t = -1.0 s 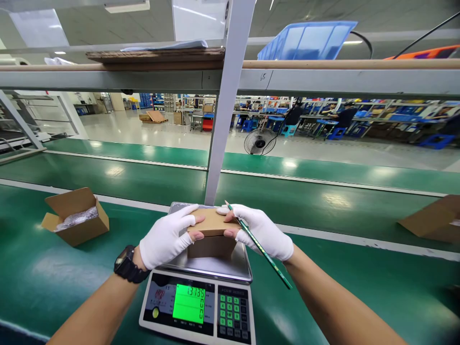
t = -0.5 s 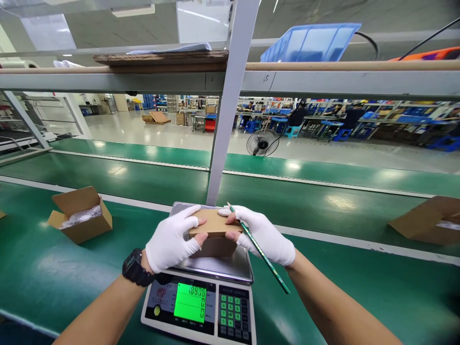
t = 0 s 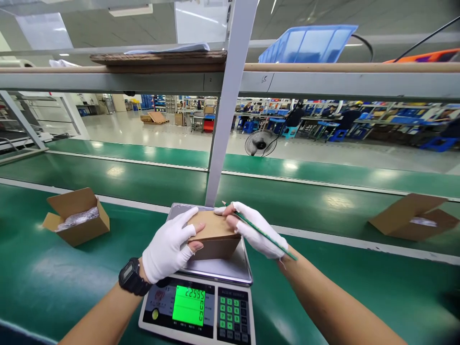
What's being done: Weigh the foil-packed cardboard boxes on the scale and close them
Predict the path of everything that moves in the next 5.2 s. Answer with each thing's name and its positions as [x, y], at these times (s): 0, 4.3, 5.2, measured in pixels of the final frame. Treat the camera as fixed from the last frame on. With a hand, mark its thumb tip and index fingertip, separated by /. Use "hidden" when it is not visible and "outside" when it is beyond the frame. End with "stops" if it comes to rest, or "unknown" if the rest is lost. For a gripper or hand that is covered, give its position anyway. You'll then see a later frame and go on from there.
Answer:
green pencil: [261, 232] [279, 251] [327, 259]
small cardboard box with foil pack: [213, 234] [82, 221] [82, 221]
small cardboard box with foil pack: [413, 218] [413, 218] [204, 224]
right hand: [226, 215]/[225, 218] [260, 231]/[258, 230] [257, 228]/[248, 234]

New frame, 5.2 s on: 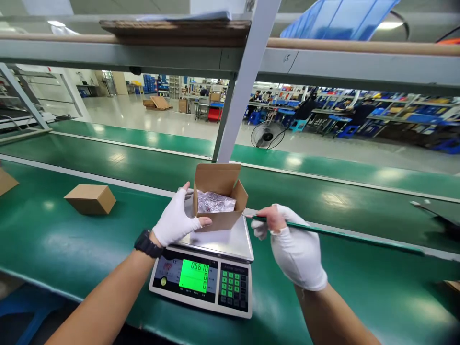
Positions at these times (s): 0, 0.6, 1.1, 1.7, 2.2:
green pencil: [334, 235] [227, 184] [226, 186] [228, 182] [256, 204]
left hand: [209, 217]/[195, 189] [185, 198]/[194, 204] [185, 198]/[194, 205] [186, 198]/[195, 202] [206, 194]/[201, 180]
right hand: [267, 207]/[257, 214] [195, 192]/[199, 205] [194, 192]/[198, 206] [199, 193]/[203, 207] [234, 192]/[233, 185]

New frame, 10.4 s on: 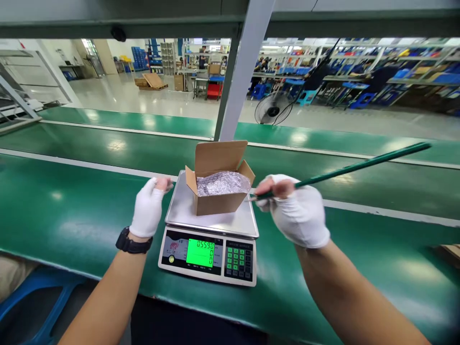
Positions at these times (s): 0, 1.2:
green pencil: [341, 172] [232, 164]
left hand: [166, 181]/[171, 183] [184, 185]/[191, 186]
right hand: [275, 180]/[257, 197] [199, 175]/[202, 189]

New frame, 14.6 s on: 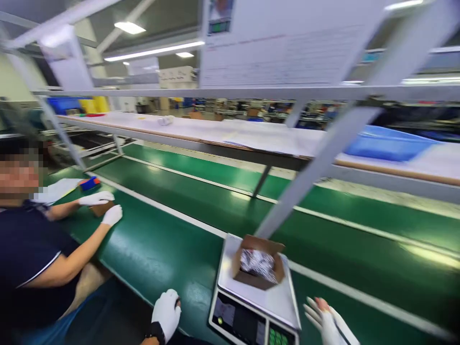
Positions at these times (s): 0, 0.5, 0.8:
green pencil: [338, 329] outside outside
left hand: [176, 304]/[178, 302] [184, 282]/[183, 286] [211, 251]/[210, 250]
right hand: [320, 301]/[315, 301] outside [348, 318]/[321, 318]

